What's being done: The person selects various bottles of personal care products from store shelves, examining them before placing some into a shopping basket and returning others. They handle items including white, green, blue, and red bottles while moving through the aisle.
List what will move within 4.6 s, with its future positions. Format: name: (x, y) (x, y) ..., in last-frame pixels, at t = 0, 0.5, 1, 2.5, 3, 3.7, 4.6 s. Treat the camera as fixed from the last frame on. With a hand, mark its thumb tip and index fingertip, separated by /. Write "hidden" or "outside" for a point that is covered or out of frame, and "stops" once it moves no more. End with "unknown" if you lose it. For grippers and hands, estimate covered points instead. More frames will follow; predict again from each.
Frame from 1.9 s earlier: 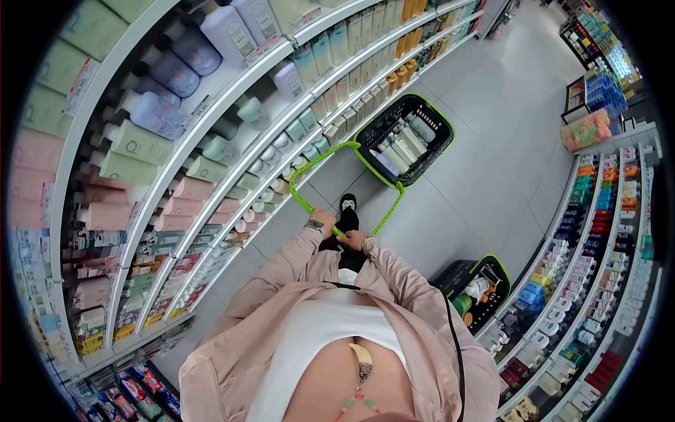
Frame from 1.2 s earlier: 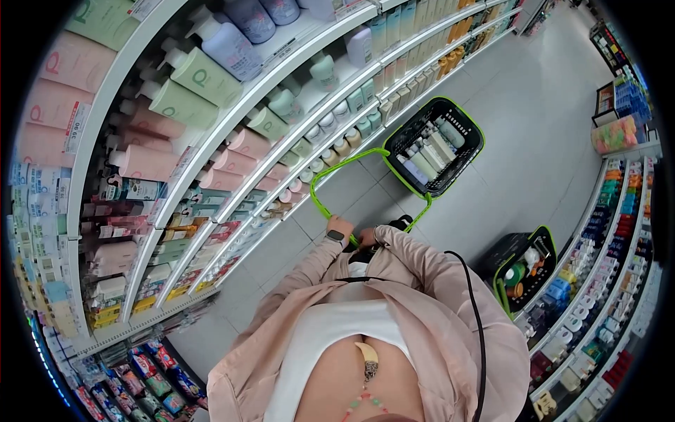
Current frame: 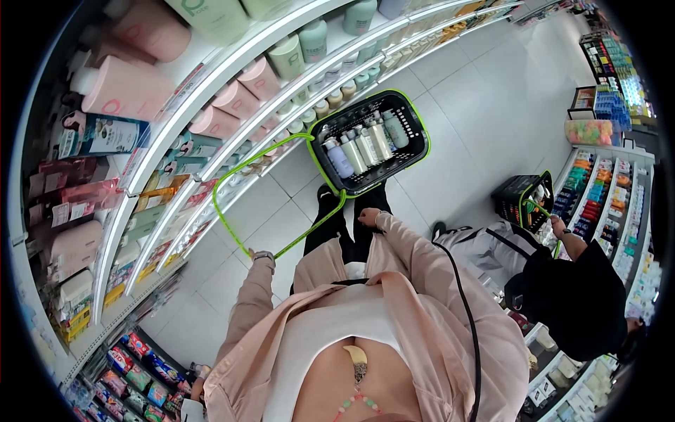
black shopping basket with green handle: (368, 142) (350, 141) (348, 152) stops
mint green pump bottle: (394, 130) (394, 130) (394, 130) (393, 113) (413, 75) (359, 21) (347, 25)
left hand: (269, 265)/(268, 263) (289, 244)/(275, 241) (294, 234)/(288, 235) (408, 96)/(402, 82) (420, 83)/(412, 58) (371, 24)/(358, 5) (353, 2)/outside
right hand: (357, 220)/(361, 220) (377, 194)/(379, 193) (380, 148)/(384, 153) (401, 134)/(390, 135) (414, 92)/(404, 89) (389, 28)/(372, 28) (420, 109)/(408, 111)

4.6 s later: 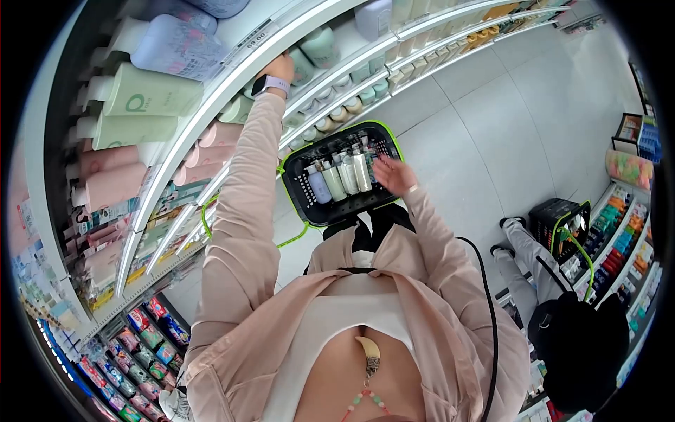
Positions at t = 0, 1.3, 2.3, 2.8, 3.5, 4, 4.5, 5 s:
tall cream bottle: (361, 171) (361, 171) (361, 171) (361, 171) (361, 171) (362, 174) (358, 168) (343, 237)
left hand: (289, 47)/(279, 41) (335, 223)/(335, 210) (319, 248)/(319, 244) (291, 256)/(293, 253) (330, 199)/(331, 197) (358, 155)/(350, 151) (351, 155)/(351, 149) (304, 221)/(321, 186)
right hand: (391, 159)/(381, 156) (411, 218)/(409, 219) (408, 237)/(409, 236) (369, 255)/(372, 254) (364, 203)/(361, 203) (371, 176)/(370, 181) (375, 184)/(368, 186) (363, 269)/(366, 269)

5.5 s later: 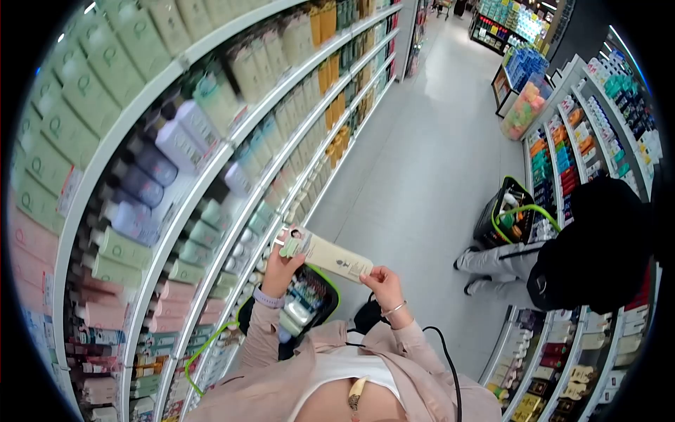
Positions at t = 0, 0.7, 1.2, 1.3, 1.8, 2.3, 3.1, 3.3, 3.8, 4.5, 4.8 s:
tall cream bottle: (329, 256) (352, 144) (302, 42) (297, 38) (288, 33) (283, 41) (281, 44) (283, 46) (283, 46) hidden hidden
left hand: (303, 256)/(293, 229) (355, 129)/(338, 111) (312, 28)/(300, 15) (307, 24)/(295, 11) (297, 23)/(284, 15) (291, 28)/(280, 24) (290, 32)/(282, 21) (315, 42)/(306, 31) (358, 110)/(352, 107) (388, 246)/(378, 245) (361, 306)/(352, 304)
right hand: (362, 276)/(367, 274) (379, 150)/(369, 160) (326, 48)/(318, 56) (320, 43)/(311, 51) (306, 36)/(300, 39) (306, 40)/(298, 42) (309, 45)/(304, 46) (319, 55)/(310, 59) (352, 138)/(351, 147) (360, 255)/(359, 259) (338, 304)/(337, 308)

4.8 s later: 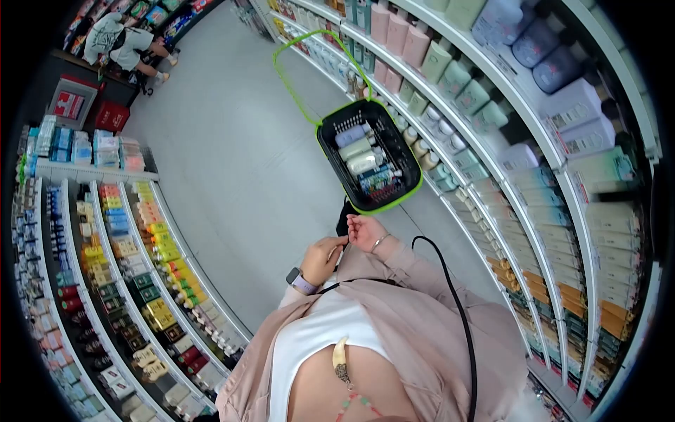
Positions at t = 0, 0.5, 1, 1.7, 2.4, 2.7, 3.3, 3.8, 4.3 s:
left hand: (341, 248)/(347, 239) (315, 123)/(322, 118) (292, 79)/(301, 79) (298, 90)/(306, 93) (327, 108)/(336, 110) (322, 115)/(331, 117) (339, 138)/(343, 142) (373, 167)/(374, 166) (391, 179)/(389, 175)
right hand: (355, 219)/(351, 217) (345, 133)/(342, 130) (319, 99)/(320, 97) (330, 107)/(331, 104) (350, 126)/(351, 123) (351, 133)/(351, 131) (353, 163)/(355, 161) (365, 184)/(363, 184) (369, 192)/(365, 190)

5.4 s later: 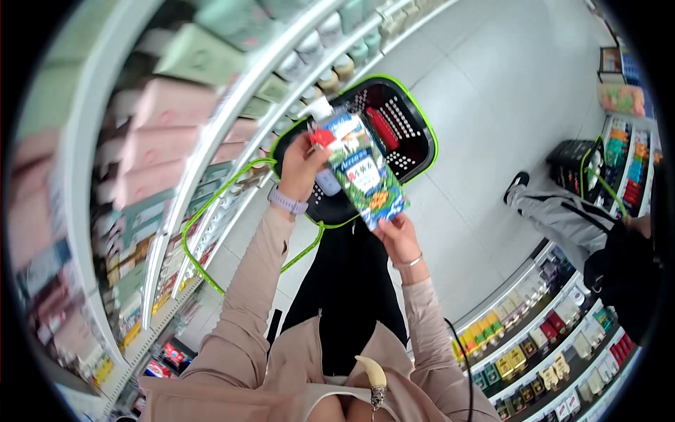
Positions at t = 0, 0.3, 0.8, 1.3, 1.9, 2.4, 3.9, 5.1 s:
blue-green patterned bottle with white pump: (362, 172) (293, 288) (250, 407) (204, 411) (171, 402) (133, 387) (95, 363) (97, 361)
left hand: (328, 148)/(324, 133) (235, 293)/(225, 260) outside/(202, 415) outside outside (137, 413)/(126, 411) (97, 378)/(91, 375) (91, 370)/(92, 378)
right hand: (382, 219)/(381, 206) (322, 339)/(322, 318) (291, 421)/(288, 413) (235, 419)/(231, 413) (181, 401)/(179, 396) (130, 381)/(130, 379) (110, 386)/(103, 376) (125, 382)/(119, 375)

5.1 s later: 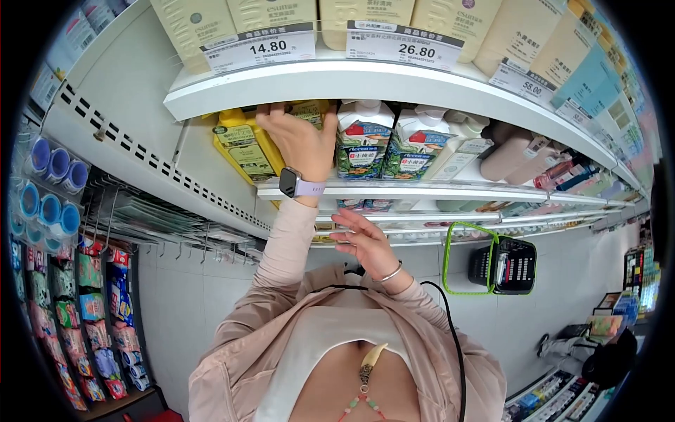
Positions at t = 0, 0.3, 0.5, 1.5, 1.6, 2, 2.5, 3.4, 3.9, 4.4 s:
black shopping basket with green handle: (507, 265) (507, 265) (507, 265) (507, 265) (507, 265) (507, 265) (507, 265) (510, 275) (504, 281) (499, 280)
left hand: (331, 116)/(282, 108) (326, 120)/(280, 113) (326, 123)/(279, 108) (336, 112)/(277, 107) (349, 123)/(286, 115) (464, 273)/(465, 261) (454, 286)/(457, 278) (493, 335)/(490, 331) (479, 344)/(475, 338) (461, 335)/(458, 327)
right hand: (352, 236)/(343, 212) (338, 250)/(333, 229) (331, 260)/(328, 238) (446, 340)/(445, 323) (464, 347)/(464, 332) (494, 347)/(494, 335) (529, 323)/(528, 319) (496, 338)/(504, 322) (491, 345)/(484, 339) (464, 332)/(458, 340)

